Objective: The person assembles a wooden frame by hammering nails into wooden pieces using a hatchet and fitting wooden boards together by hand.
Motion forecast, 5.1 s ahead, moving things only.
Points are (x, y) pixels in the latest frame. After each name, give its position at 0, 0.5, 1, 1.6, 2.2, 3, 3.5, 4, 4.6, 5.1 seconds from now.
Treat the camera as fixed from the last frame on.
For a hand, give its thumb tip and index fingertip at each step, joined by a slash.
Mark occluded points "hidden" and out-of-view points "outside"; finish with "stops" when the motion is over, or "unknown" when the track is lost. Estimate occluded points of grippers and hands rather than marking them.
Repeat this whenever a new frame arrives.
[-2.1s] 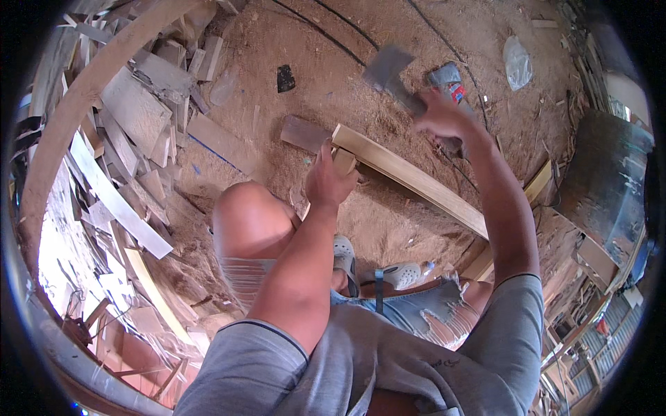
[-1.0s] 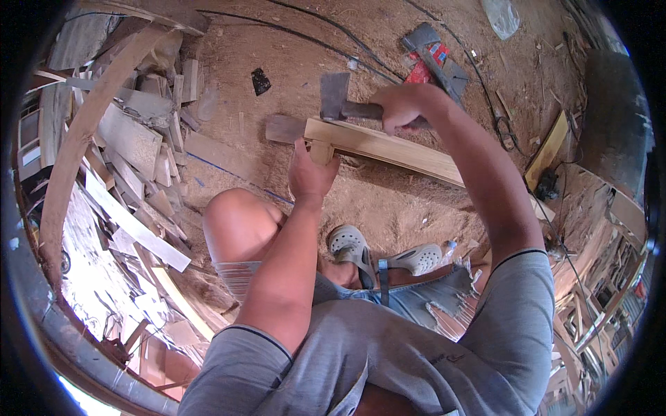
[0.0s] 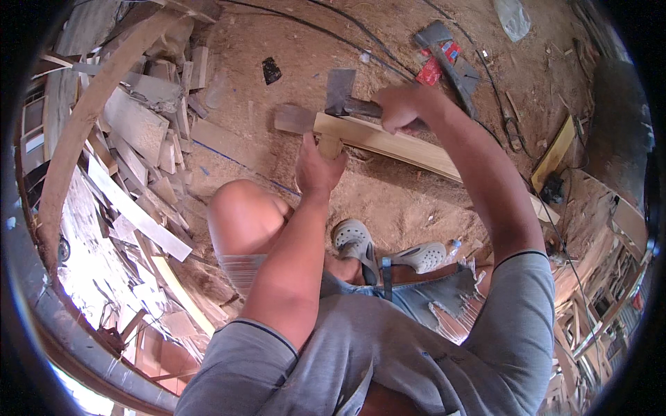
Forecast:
hatchet with dark handle: (356, 105) (356, 108) (359, 109) (394, 99) stops
light wooden frame: (393, 147) (392, 148) (392, 147) (386, 144) (374, 140) (374, 140) (387, 140) (388, 139) (401, 146) (401, 154)
left hand: (343, 154)/(316, 134) (343, 153)/(315, 135) (343, 154)/(315, 137) (341, 153)/(312, 135) (328, 140)/(320, 126) (346, 161)/(321, 142) (343, 163)/(323, 143) (342, 161)/(324, 143) (343, 159)/(324, 145) (345, 166)/(322, 150)
right hand: (394, 130)/(390, 121) (396, 133)/(392, 125) (396, 133)/(394, 127) (404, 163)/(399, 127) (396, 164)/(383, 130) (397, 161)/(384, 127) (372, 182)/(354, 169) (388, 198)/(379, 186) (443, 177)/(442, 149) (425, 147)/(428, 130)

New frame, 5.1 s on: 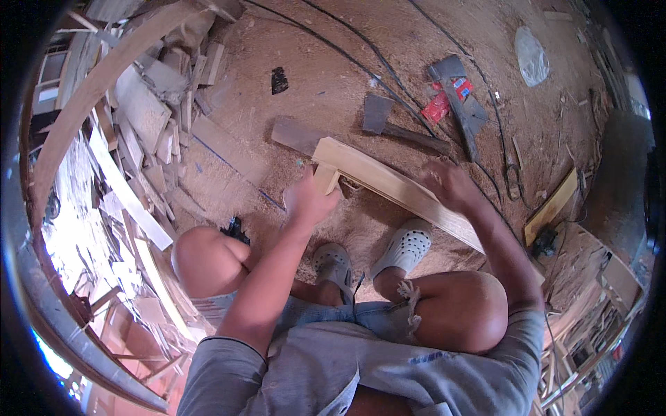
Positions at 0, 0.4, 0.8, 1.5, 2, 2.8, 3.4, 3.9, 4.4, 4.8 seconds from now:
hatchet with dark handle: (396, 130) (388, 120) (394, 126) (359, 184) (352, 189) (353, 225) (363, 143) (371, 133) (366, 148) (364, 145)
light wooden frame: (393, 187) (385, 182) (389, 181) (412, 193) (395, 185) (400, 186) (370, 175) (392, 185) stops
left hand: (334, 190)/(315, 170) (334, 197)/(315, 185) (338, 195)/(318, 183) (333, 207)/(312, 191) stops
right hand: (418, 184)/(425, 167) (400, 138)/(400, 120) (405, 155)/(415, 133) (352, 213)/(373, 203) (354, 212)/(372, 207) (359, 230)/(366, 217) (366, 178)/(374, 180) (383, 174)/(392, 169) (386, 151)/(396, 152) (380, 172)/(394, 171)

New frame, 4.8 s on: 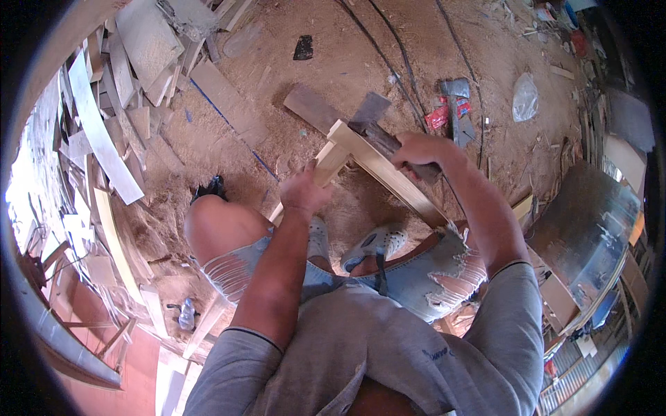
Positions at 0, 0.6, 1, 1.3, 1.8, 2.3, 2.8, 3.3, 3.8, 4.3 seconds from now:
hatchet with dark handle: (382, 135) (403, 120) (411, 130) stops
light wooden frame: (387, 175) (382, 168) (369, 156) (369, 156) (370, 157) (368, 157) (369, 158) (391, 178) (389, 178) (392, 171)
left hand: (330, 185)/(312, 161) (337, 172)/(318, 155) (344, 138)/(328, 145) (339, 133)/(330, 130) (339, 137)/(331, 131) (336, 136)/(332, 134) (348, 131)/(321, 110) (275, 196)/(274, 165) (290, 227)/(291, 186) (290, 224)/(291, 183)
right hand: (387, 161)/(398, 163) (399, 140)/(409, 139) (362, 172)/(377, 149) (370, 176)/(375, 147) (368, 175)/(376, 154) (371, 178)/(376, 150) (370, 176)/(376, 152) (333, 189)/(337, 171) (335, 177)/(340, 174) (337, 151)/(342, 145)

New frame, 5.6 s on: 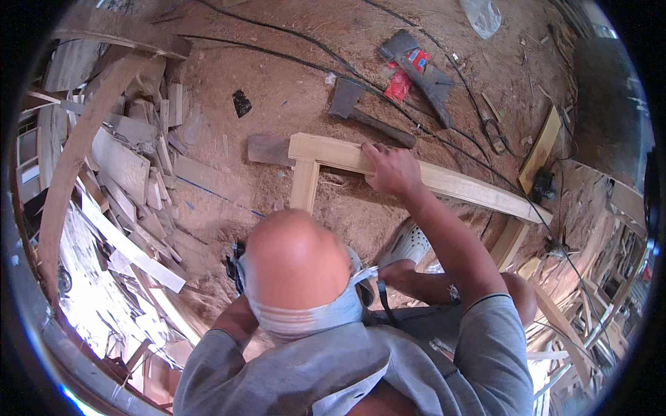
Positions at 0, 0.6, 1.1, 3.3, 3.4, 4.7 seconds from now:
hatchet with dark handle: (364, 115) (364, 115) (364, 115) (364, 115) (364, 115) (371, 67)
light wooden frame: (360, 160) (357, 155) (354, 155) (378, 168) stops
left hand: (316, 236)/(298, 215) (318, 234)/(302, 213) (291, 305)/(275, 289) (320, 168)/(319, 146) (319, 169)/(317, 147) (318, 183)/(307, 131)
right hand: (370, 177)/(367, 147) (367, 169)/(365, 143) (363, 159)/(360, 137) (407, 158)/(414, 147) (405, 151)/(411, 142) (379, 110)/(385, 104)

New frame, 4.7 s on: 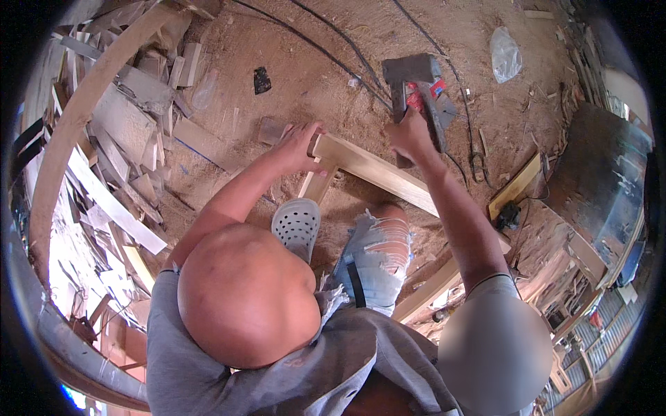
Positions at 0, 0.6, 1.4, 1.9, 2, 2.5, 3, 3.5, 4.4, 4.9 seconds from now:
hatchet with dark handle: (402, 92) (436, 63) (367, 130) stops
light wooden frame: (381, 175) (383, 175) (394, 179) (392, 173) (390, 173) (412, 193) (412, 215) (358, 172) (358, 170) (343, 160)
left hand: (322, 176)/(321, 125) (321, 172)/(320, 118) (326, 163)/(325, 138) (326, 166)/(323, 139) (326, 166)/(322, 138) (287, 160)/(285, 140) (221, 247)/(211, 237) (297, 219)/(293, 195) (310, 229)/(304, 200) (315, 223)/(308, 196)
right hand: (394, 127)/(400, 122) (405, 102)/(413, 107) (381, 146)/(384, 137) (453, 117)/(454, 106) (453, 116)/(454, 105) (326, 165)/(349, 143) (330, 156)/(349, 132) (334, 156)/(356, 142) (314, 143)/(335, 141) (352, 177)/(348, 141)

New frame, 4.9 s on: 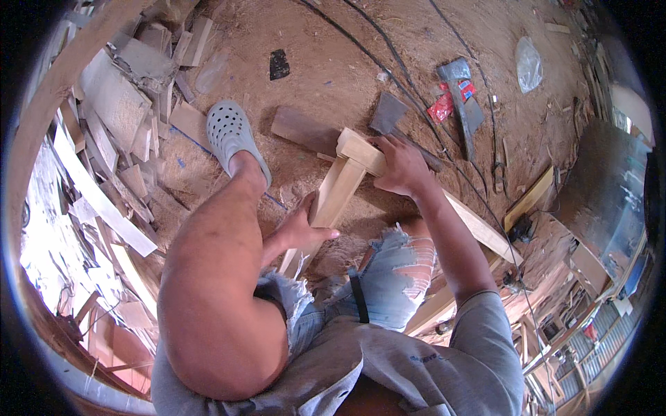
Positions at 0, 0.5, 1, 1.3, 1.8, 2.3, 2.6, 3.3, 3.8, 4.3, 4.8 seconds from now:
hatchet with dark handle: (398, 127) (398, 127) (398, 127) (398, 127) (398, 127) (398, 127) (398, 127) (398, 127) (390, 130) (450, 84) (438, 98)
light wooden frame: (370, 161) (377, 165) (429, 208) (434, 210) (429, 205) (431, 201) (436, 192) (440, 179) stops
small metal nail: hidden hidden hidden hidden hidden hidden hidden (373, 102) (349, 111) (348, 119) (349, 122)
left hand: (329, 231)/(320, 200) (282, 249)/(270, 219) (248, 268)/(232, 241) (253, 297)/(235, 274) (218, 289)/(201, 262) (292, 171)/(299, 133) (342, 160)/(362, 124) (380, 121)/(375, 116) (345, 117)/(336, 124) (342, 123)/(343, 128) (340, 124)/(342, 126)
right hand: (377, 181)/(374, 141) (375, 175)/(373, 139) (400, 190)/(424, 157) (407, 187)/(431, 161) (407, 184)/(432, 159) (408, 194)/(431, 168) (409, 197)/(431, 181) (378, 97)/(370, 100) (399, 151)/(402, 133) (434, 111)/(440, 110) (424, 122)/(427, 126)

